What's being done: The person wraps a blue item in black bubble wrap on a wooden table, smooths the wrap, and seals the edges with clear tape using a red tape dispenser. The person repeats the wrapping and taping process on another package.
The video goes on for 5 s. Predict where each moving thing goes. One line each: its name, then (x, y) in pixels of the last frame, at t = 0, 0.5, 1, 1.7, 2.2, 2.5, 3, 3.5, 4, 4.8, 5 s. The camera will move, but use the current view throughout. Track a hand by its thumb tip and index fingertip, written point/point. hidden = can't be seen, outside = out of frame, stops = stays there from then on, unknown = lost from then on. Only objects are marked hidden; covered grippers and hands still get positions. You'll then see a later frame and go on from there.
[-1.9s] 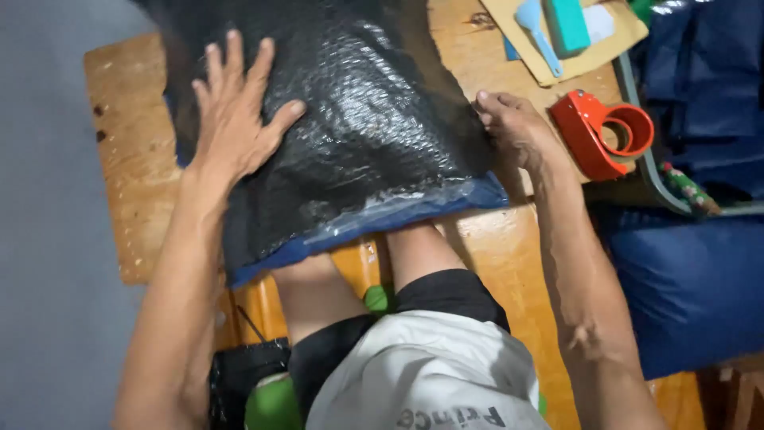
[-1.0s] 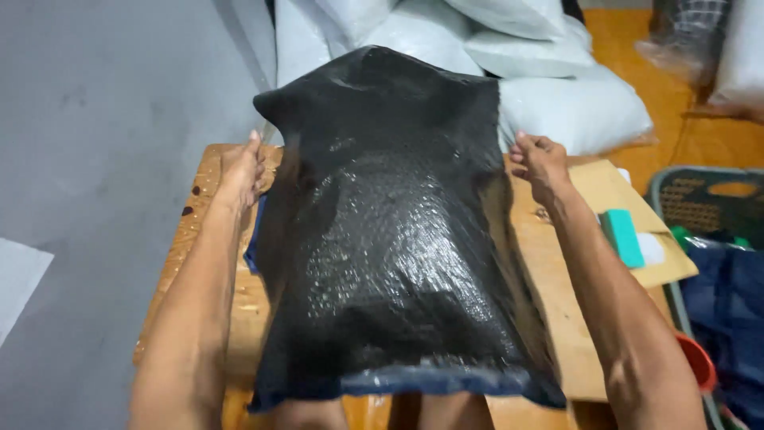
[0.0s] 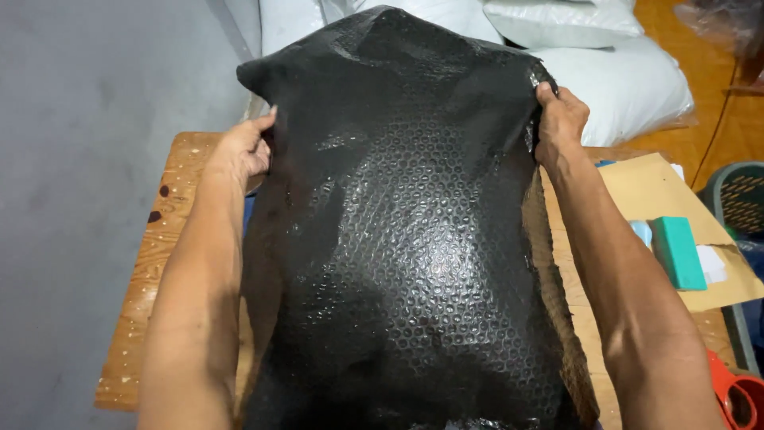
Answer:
black bubble wrap sheet: (403, 221) (403, 208) (404, 206) (404, 206) (401, 202) (401, 197) (401, 195) (409, 199) (412, 223) (413, 241) (422, 240)
left hand: (277, 105)/(284, 118) (248, 83)/(242, 85) (237, 84)/(210, 100) (235, 329)/(251, 328) (247, 340)/(246, 328) (246, 326)/(241, 314) (238, 357)/(235, 334) (243, 354)/(178, 330) (456, 349)/(454, 293) (513, 354)/(432, 278) (519, 351)/(449, 270)
right hand: (543, 88)/(540, 92) (556, 71)/(558, 88) (579, 77)/(571, 91) (592, 354)/(579, 334) (588, 347)/(586, 324) (578, 360)/(575, 333) (588, 356)/(590, 339) (584, 346)/(586, 325) (590, 341)/(588, 316) (603, 350)/(600, 318) (635, 354)/(602, 324)

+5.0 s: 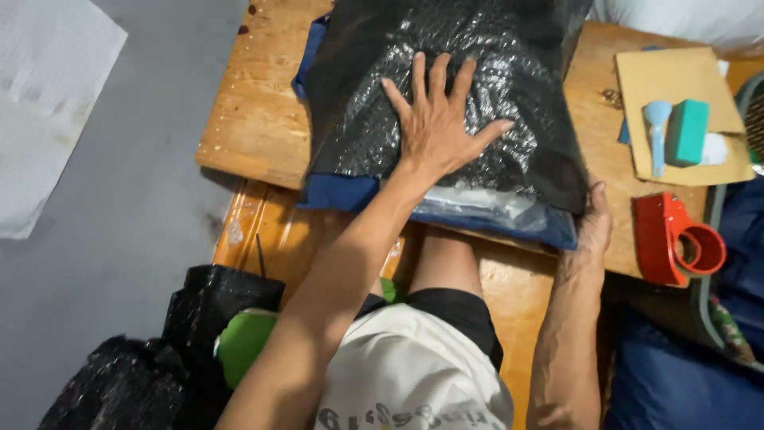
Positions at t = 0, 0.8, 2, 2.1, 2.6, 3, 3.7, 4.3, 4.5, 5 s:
black bubble wrap sheet: (451, 78) (439, 56) (446, 54) (446, 57) (445, 46) (451, 53) (443, 65) stops
blue pillow in clear plastic: (442, 209) (442, 209) (442, 209) (442, 209) (442, 209) (442, 209) (442, 209) (428, 207) stops
left hand: (507, 123)/(469, 58) (505, 127)/(472, 64) (494, 142)/(469, 82) (499, 141)/(473, 80) (513, 138)/(479, 70) (516, 138)/(480, 66) (311, 127)/(278, 109) (314, 195)/(293, 182) (308, 193)/(283, 179) (307, 190)/(276, 175)
right hand: (601, 181)/(584, 165) outside (458, 58)/(486, 15) (464, 59)/(492, 14) (588, 194)/(593, 182) (598, 209)/(592, 202) (616, 193)/(592, 185) (596, 226)/(575, 220) (559, 228)/(545, 242) (571, 231)/(553, 245)

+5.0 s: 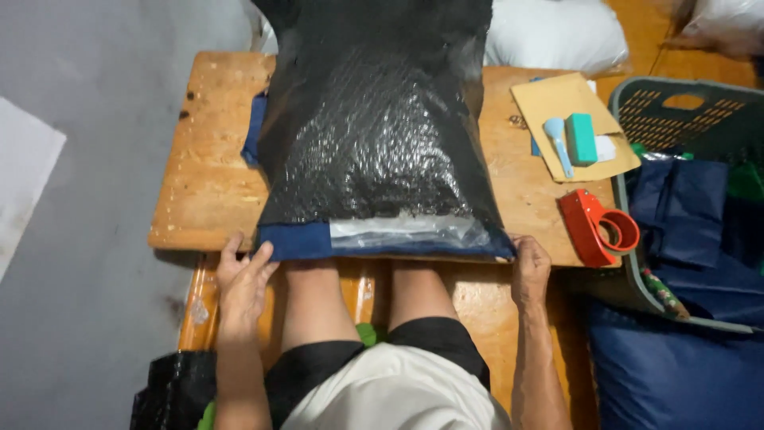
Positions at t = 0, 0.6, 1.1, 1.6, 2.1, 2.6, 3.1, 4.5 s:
black bubble wrap sheet: (376, 102) (376, 102) (384, 118) (383, 117) (383, 110) (384, 111) (379, 83) (383, 78)
blue pillow in clear plastic: (384, 239) (380, 221) stops
left hand: (270, 241)/(237, 233) (237, 42)/(236, 54) (284, 11)/(276, 37) (276, 10)/(267, 15) outside (267, 3)/(245, 16) (383, 86)/(370, 30) (392, 136)/(385, 81)
right hand: (517, 233)/(505, 248) (503, 62)/(504, 69) (487, 29)/(492, 35) (491, 23)/(496, 21) (501, 11)/(511, 5) (497, 14)/(505, 11) (415, 71)/(418, 30) (418, 161)/(456, 124)

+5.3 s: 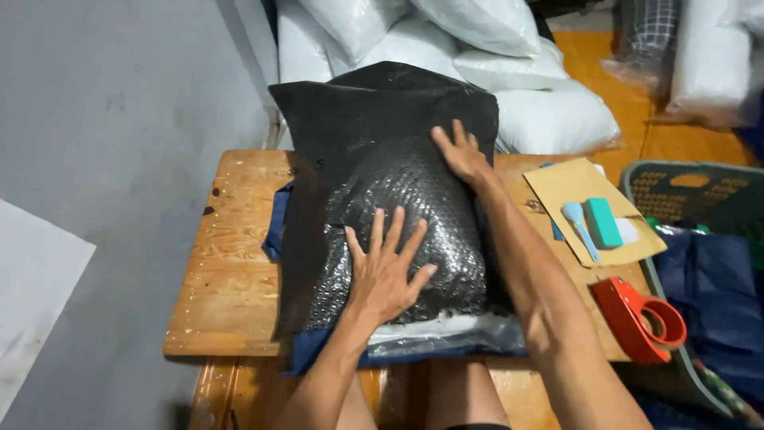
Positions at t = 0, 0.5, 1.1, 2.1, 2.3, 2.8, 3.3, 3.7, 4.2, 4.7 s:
black bubble wrap sheet: (388, 191) (382, 195) (383, 195) (380, 198) (383, 200) (399, 223) stops
left hand: (433, 268)/(424, 223) (426, 266)/(417, 221) (431, 266)/(417, 231) (276, 303)/(271, 296) (271, 308)/(266, 300) (251, 350)/(257, 348) (280, 363)/(284, 369) (284, 360)/(277, 368) (289, 364)/(278, 365) (308, 410)/(291, 393)
right hand: (434, 128)/(456, 120) (346, 154)/(372, 122) (372, 186)/(391, 153) (358, 196)/(386, 149) (362, 195)/(391, 148) (407, 163)/(430, 122) (553, 340)/(549, 326) (533, 339)/(530, 355) (541, 348)/(563, 346) (501, 388)/(509, 381)

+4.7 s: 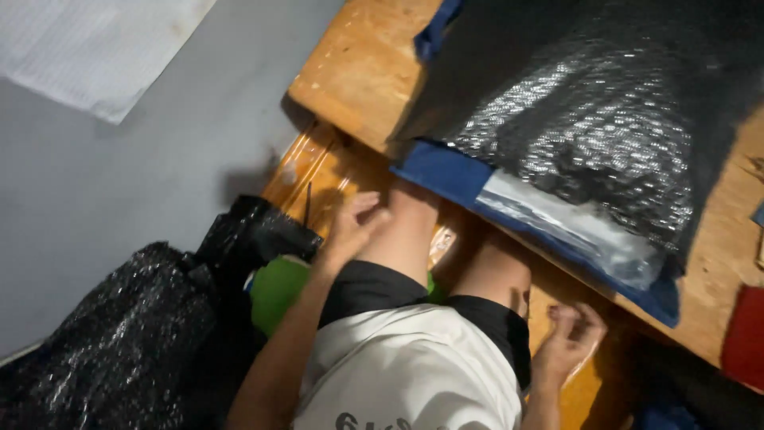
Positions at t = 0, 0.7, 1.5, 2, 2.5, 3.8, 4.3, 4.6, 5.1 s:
red tape dispenser: (746, 340) (746, 340) (618, 382) (516, 355) (492, 344) (509, 351) (521, 353) (513, 356) (720, 384)
strip of clear tape: hidden hidden hidden hidden hidden (504, 303) (510, 312) (511, 317) (568, 319)
left hand: (387, 215)/(376, 195) (409, 233)/(393, 202) (542, 317)/(551, 330) (523, 302)/(524, 290) (518, 298)/(511, 279) (489, 247)/(509, 267) (514, 334)/(521, 269) (510, 334)/(533, 282) (550, 362)/(557, 281)
right hand: (570, 307)/(581, 307) (541, 309)/(532, 299) (607, 377)/(612, 384) (508, 366)/(512, 362) (488, 355)/(492, 356) (482, 373)/(499, 368) (490, 363)/(507, 362) (480, 361)/(494, 355) (669, 368)/(721, 389)

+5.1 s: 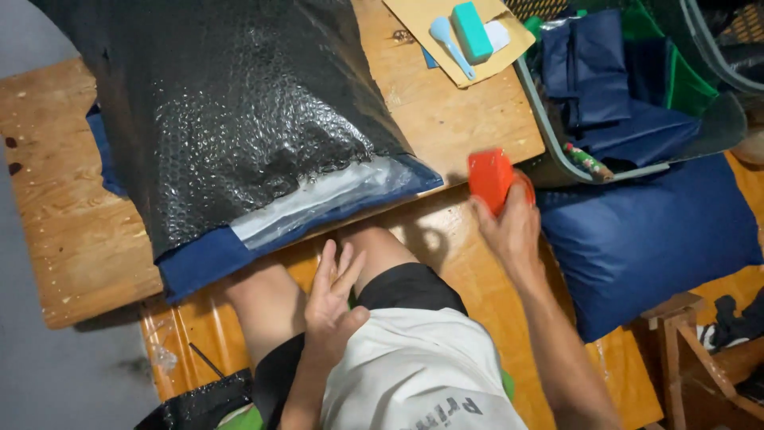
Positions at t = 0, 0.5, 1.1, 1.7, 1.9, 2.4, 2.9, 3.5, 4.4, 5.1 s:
red tape dispenser: (495, 182) (514, 116) (497, 129) stops
strip of clear tape: (355, 263) (348, 265) (355, 264) (357, 272) (355, 274) (350, 279) (360, 282) (351, 272) (348, 281) (301, 197)
left hand: (364, 306)/(331, 245) (326, 323)/(323, 241) (329, 328)/(322, 245) (366, 335)/(329, 255) (372, 338)/(328, 257) (376, 340)/(321, 264) (336, 299)/(285, 257) (329, 262)/(308, 242) (282, 233)/(258, 212) (277, 165)/(286, 160)
right hand: (475, 200)/(509, 179) (491, 137)/(523, 116) (368, 262)/(359, 255) (367, 269)/(367, 266) (364, 271)/(363, 267) (360, 274)/(362, 269) (366, 270)/(369, 262) (363, 269)/(370, 249) (349, 271)/(345, 276) (314, 221)/(308, 209)

